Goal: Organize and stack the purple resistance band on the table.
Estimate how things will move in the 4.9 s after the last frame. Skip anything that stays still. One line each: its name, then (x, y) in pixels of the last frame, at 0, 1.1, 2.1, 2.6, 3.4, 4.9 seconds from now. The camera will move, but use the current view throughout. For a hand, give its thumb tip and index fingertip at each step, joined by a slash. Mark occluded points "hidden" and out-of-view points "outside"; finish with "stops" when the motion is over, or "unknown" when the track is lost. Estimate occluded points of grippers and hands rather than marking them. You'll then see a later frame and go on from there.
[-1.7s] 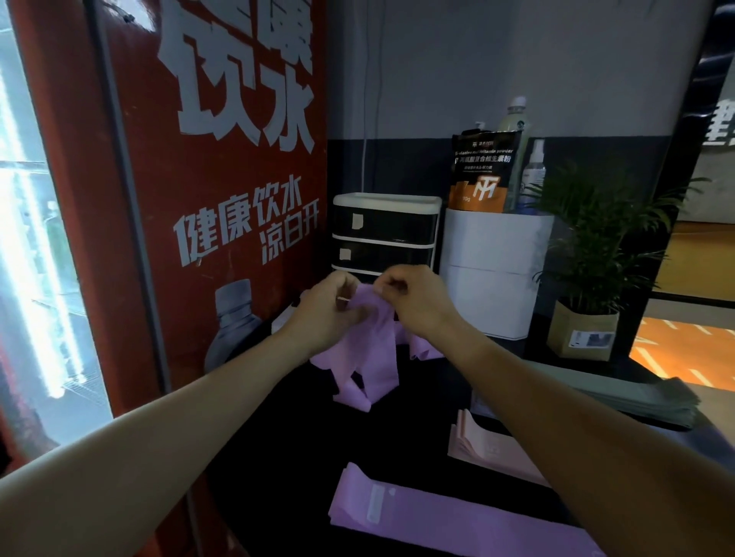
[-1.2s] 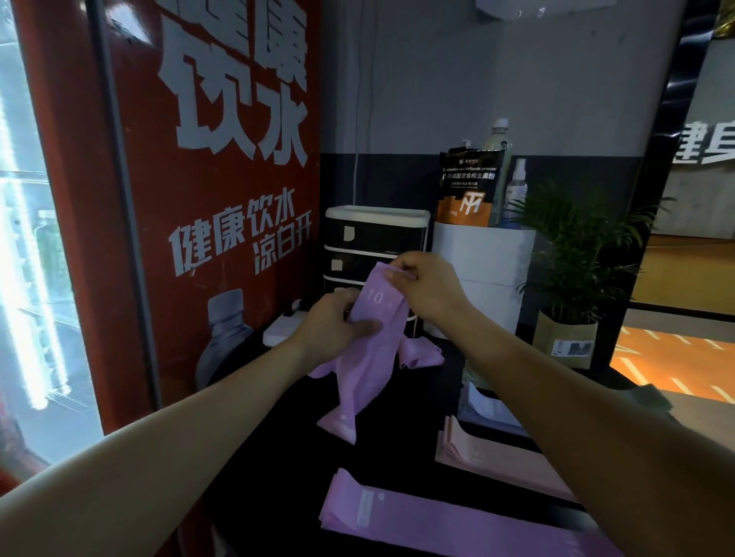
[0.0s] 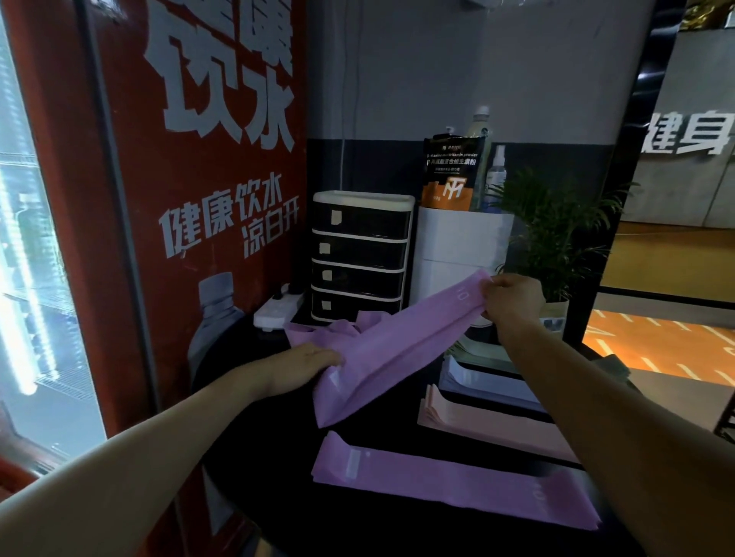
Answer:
purple resistance band: (396, 345) (433, 430) (444, 472) (435, 470) (437, 469) hidden
left hand: (352, 358)/(352, 372) (330, 389)/(326, 398) (337, 436)/(328, 445) (336, 439)/(332, 425) (410, 484)/(411, 426) (363, 341)/(363, 329)
right hand: (488, 281)/(479, 281) (562, 441)/(565, 457) (488, 469)/(490, 441) (448, 488)/(453, 451) (442, 499)/(449, 441) (398, 345)/(399, 326)

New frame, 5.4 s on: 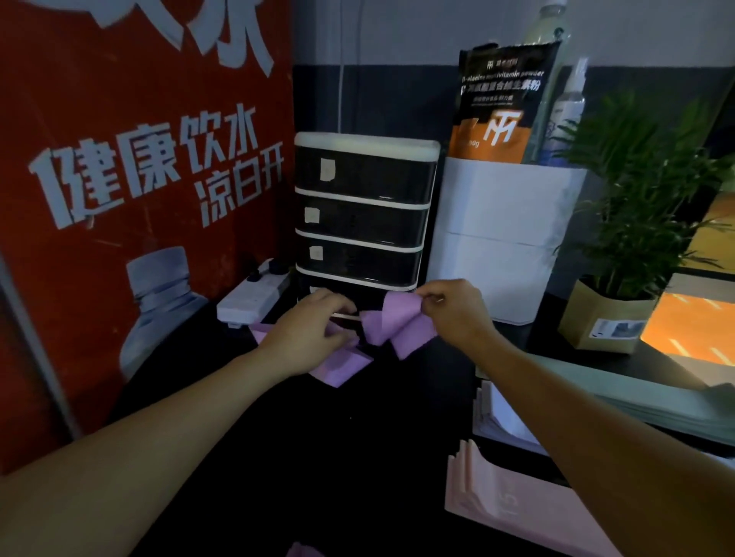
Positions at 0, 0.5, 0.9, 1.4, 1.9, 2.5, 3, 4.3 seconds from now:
purple resistance band: (400, 322) (400, 296) (391, 309) (350, 341) (354, 354) (395, 356) (426, 364) (449, 340)
left hand: (355, 331)/(356, 307) (370, 310)/(372, 307) (325, 281)/(328, 305) (269, 272)/(287, 282) (331, 251)/(364, 231) (408, 305)/(425, 283) (395, 301)/(397, 293) (450, 193)/(460, 181)
right hand: (430, 301)/(411, 296) (430, 272)/(414, 262) (436, 300)/(436, 300) (478, 290)/(473, 308) (360, 330)/(367, 320) (421, 244)/(416, 251) (476, 234)/(467, 242) (444, 245)/(452, 219)

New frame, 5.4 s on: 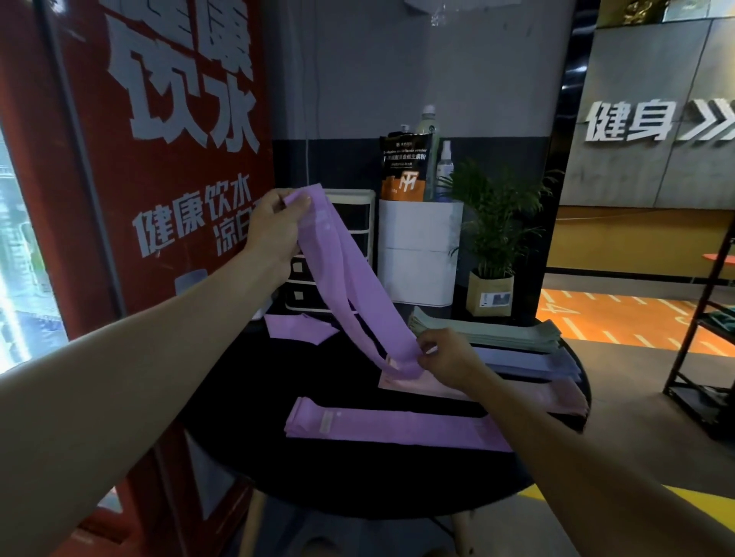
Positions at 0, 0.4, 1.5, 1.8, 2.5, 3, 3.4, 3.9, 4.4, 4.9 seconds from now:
purple resistance band: (356, 287) (353, 326) (388, 374) (403, 415) (394, 424) (378, 423) (380, 423) stops
left hand: (307, 196)/(308, 194) (282, 248)/(280, 247) (294, 344)/(295, 335) (304, 378)/(302, 380) (303, 411)/(297, 406) (311, 407)/(300, 396) (313, 434)/(314, 392) (315, 383)/(315, 361) (305, 343)/(304, 322) (316, 336)/(314, 322)
right hand: (424, 360)/(414, 359) (441, 360)/(430, 362) (488, 391)/(487, 380) (501, 405)/(503, 402) (452, 403)/(451, 378) (379, 433)/(388, 401) (380, 431)/(389, 397) (375, 392)/(382, 378) (338, 334)/(336, 328) (322, 325)/(321, 326)

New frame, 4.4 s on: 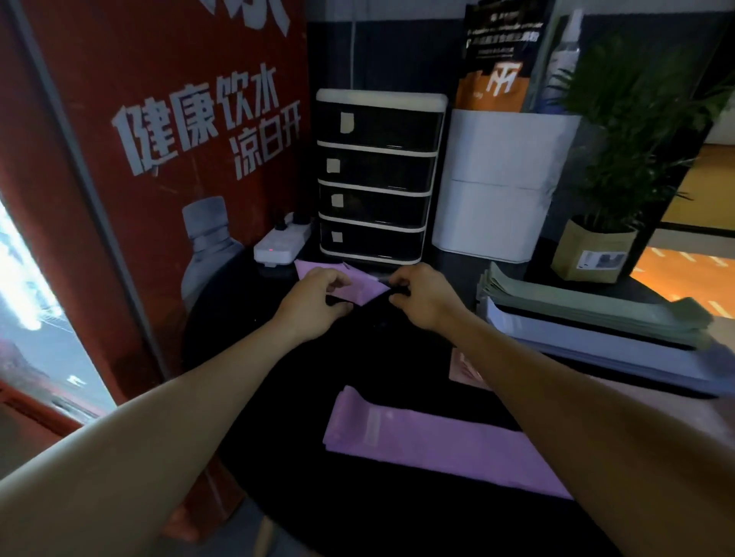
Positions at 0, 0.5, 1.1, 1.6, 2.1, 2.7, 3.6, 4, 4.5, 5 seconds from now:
purple resistance band: (345, 281) (346, 277) (368, 237) (373, 223) (377, 235) (357, 240) (364, 260) (364, 263) (376, 260) (401, 292)
left hand: (348, 304)/(347, 276) (361, 294)/(358, 275) (358, 169)/(362, 175) (329, 168)/(335, 181) (342, 201)/(329, 239) (274, 237)/(278, 240) (272, 219)/(277, 202) (263, 223)/(268, 215) (258, 237)/(262, 239) (272, 271)/(275, 269)
right hand: (393, 297)/(389, 287) (369, 280)/(367, 281) (372, 251)/(377, 249) (407, 233)/(394, 219) (439, 202)/(435, 194) (450, 234)/(462, 234) (430, 264)/(430, 252) (438, 265)/(439, 259) (492, 269)/(490, 273) (525, 261)/(526, 271)

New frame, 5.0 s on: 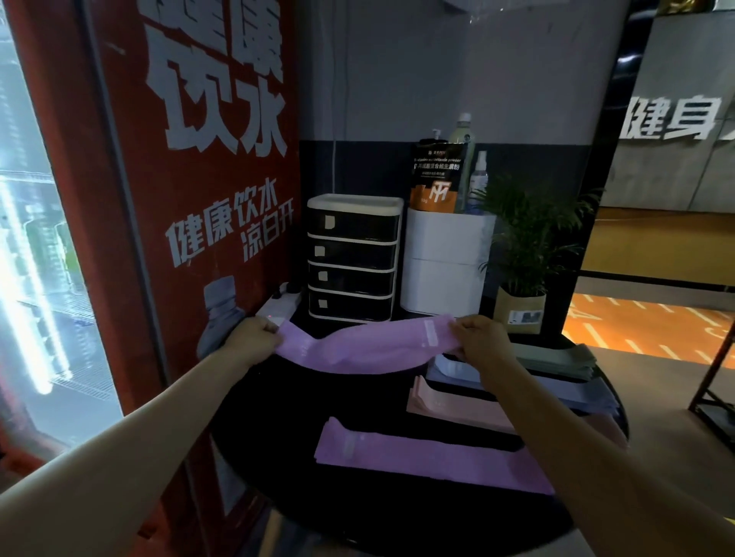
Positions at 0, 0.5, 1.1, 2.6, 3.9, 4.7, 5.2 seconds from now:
purple resistance band: (367, 348) (361, 357) (387, 280) (422, 287) (426, 449) (413, 451) (403, 450)
left hand: (278, 336)/(279, 334) (375, 294)/(378, 282) (378, 239)/(373, 235) (428, 204)/(433, 197) (323, 427)/(321, 433) (325, 436)/(322, 431) (319, 427)/(319, 431)
right hand: (449, 324)/(447, 331) (382, 283)/(379, 284) (386, 205)/(384, 202) (427, 238)/(430, 223) (532, 448)/(542, 444) (410, 457)/(411, 436) (406, 465)/(409, 445)

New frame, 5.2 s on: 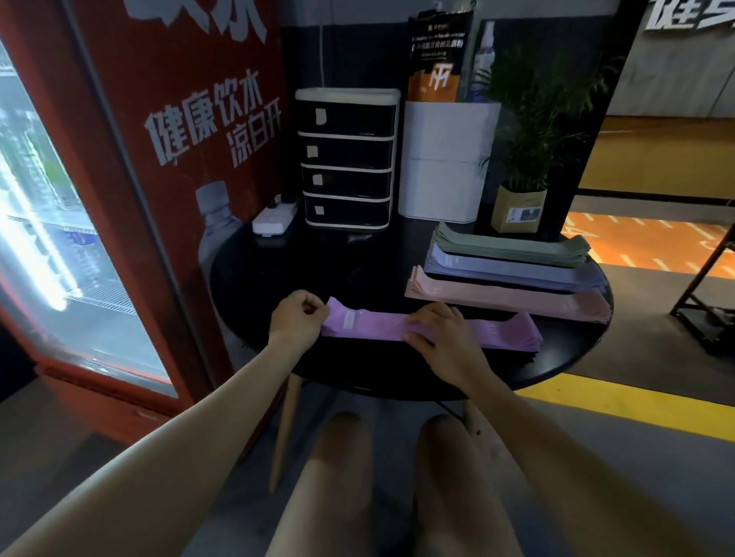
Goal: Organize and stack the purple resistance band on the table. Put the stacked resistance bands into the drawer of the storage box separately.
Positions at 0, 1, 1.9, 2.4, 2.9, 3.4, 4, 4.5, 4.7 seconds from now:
purple resistance band: (402, 326) (420, 329) stops
black plastic drawer: (347, 119) (347, 119) (347, 119) (341, 117) (336, 124) (333, 132) stops
left hand: (323, 308)/(324, 310) (320, 236)/(313, 236) (313, 132)/(297, 132) (319, 113)/(304, 106) (309, 120)/(292, 113) (297, 126)/(284, 115) (293, 181)/(291, 181) (340, 306)/(333, 303) (337, 319)/(336, 311)
right hand: (405, 335)/(408, 321) (395, 252)/(403, 242) (388, 143)/(401, 142) (375, 129)/(390, 122) (365, 136)/(387, 127) (366, 143)/(386, 130) (381, 201)/(398, 200) (394, 324)/(408, 319) (397, 327)/(408, 318)

